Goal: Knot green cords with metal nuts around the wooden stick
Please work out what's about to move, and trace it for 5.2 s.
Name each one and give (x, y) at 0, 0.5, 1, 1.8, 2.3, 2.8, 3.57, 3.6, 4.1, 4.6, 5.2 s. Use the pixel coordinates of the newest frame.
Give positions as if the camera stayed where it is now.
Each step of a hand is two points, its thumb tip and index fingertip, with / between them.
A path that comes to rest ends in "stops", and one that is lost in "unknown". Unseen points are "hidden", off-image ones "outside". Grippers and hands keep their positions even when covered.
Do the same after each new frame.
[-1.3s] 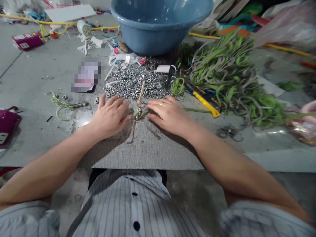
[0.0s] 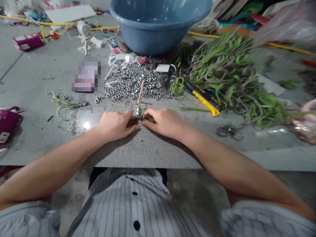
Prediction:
left hand: (135, 125)/(127, 119) (127, 132)/(124, 134) (135, 122)/(130, 116) (125, 120)/(127, 118) (136, 123)/(129, 120) (125, 131)/(124, 134) (130, 119)/(138, 105) (132, 119)/(139, 105) (135, 119)/(140, 113) (130, 120)/(131, 120) (137, 122)/(132, 118)
right hand: (144, 122)/(145, 118) (154, 132)/(157, 134) (142, 119)/(143, 115) (149, 119)/(142, 119) (144, 121)/(145, 119) (149, 125)/(150, 128) (145, 118)/(142, 115) (145, 118)/(142, 115) (144, 118)/(142, 116) (146, 119)/(139, 117) (142, 121)/(143, 117)

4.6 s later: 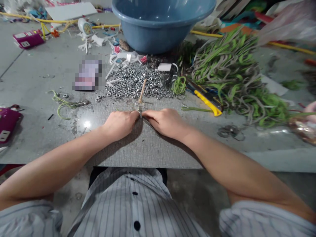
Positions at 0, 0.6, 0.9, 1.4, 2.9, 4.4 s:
left hand: (131, 119)/(132, 119) (138, 122)/(132, 118) (131, 120)/(131, 119) (130, 123)/(131, 124) (134, 119)/(138, 115) (132, 118)/(134, 119)
right hand: (147, 118)/(140, 116) (143, 121)/(144, 117) (146, 121)/(147, 121) (148, 125)/(151, 127) (152, 102)/(148, 101) (139, 124)/(136, 121)

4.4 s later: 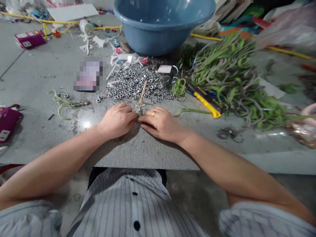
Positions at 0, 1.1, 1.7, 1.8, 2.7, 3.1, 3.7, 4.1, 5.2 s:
left hand: (133, 119)/(135, 120) (117, 115)/(120, 109) (140, 120)/(134, 119) (143, 123)/(137, 118) (138, 119)/(137, 122) (139, 121)/(139, 120) (136, 119)/(138, 121) (138, 120)/(138, 122) (140, 115)/(137, 121)
right hand: (140, 125)/(136, 122) (164, 105)/(161, 108) (154, 107)/(160, 108) (152, 106)/(159, 106) (149, 115)/(141, 108) (144, 118)/(141, 119) (145, 118)/(143, 121) (144, 119)/(142, 121) (144, 119)/(139, 119)

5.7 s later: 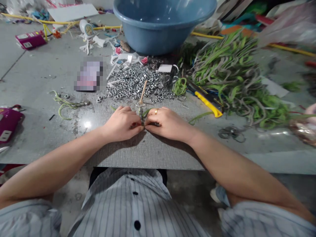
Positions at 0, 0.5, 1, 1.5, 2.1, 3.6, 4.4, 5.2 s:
left hand: (141, 127)/(137, 129) (136, 123)/(137, 124) (137, 123)/(137, 124) (136, 122)/(136, 124) (134, 126)/(134, 126) (106, 110)/(109, 109) (143, 117)/(139, 118) (140, 121)/(145, 118)
right hand: (146, 126)/(145, 128) (151, 120)/(151, 122) (145, 122)/(146, 124) (142, 125)/(142, 121) (140, 126)/(140, 122) (154, 125)/(156, 129) (138, 124)/(143, 122) (147, 122)/(145, 125)

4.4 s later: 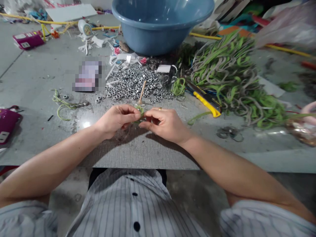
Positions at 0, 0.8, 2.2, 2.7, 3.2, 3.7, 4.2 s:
left hand: (142, 117)/(138, 118) (139, 121)/(144, 118) (133, 124)/(135, 127) (132, 123)/(136, 125) (133, 124)/(136, 127) (136, 123)/(138, 126) (139, 124)/(140, 123)
right hand: (137, 125)/(142, 123) (146, 123)/(144, 125) stops

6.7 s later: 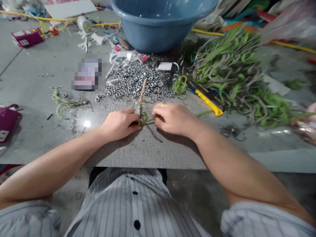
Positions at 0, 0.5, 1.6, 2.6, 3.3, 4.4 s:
left hand: (138, 126)/(137, 123) (138, 127)/(137, 124) (137, 127)/(136, 125) (138, 124)/(138, 122) (137, 125)/(138, 122) (138, 137)/(145, 133)
right hand: (157, 118)/(155, 120) (159, 116)/(155, 117) (142, 119)/(140, 120) (143, 121)/(143, 123) (144, 130)/(142, 115) (150, 110)/(147, 113)

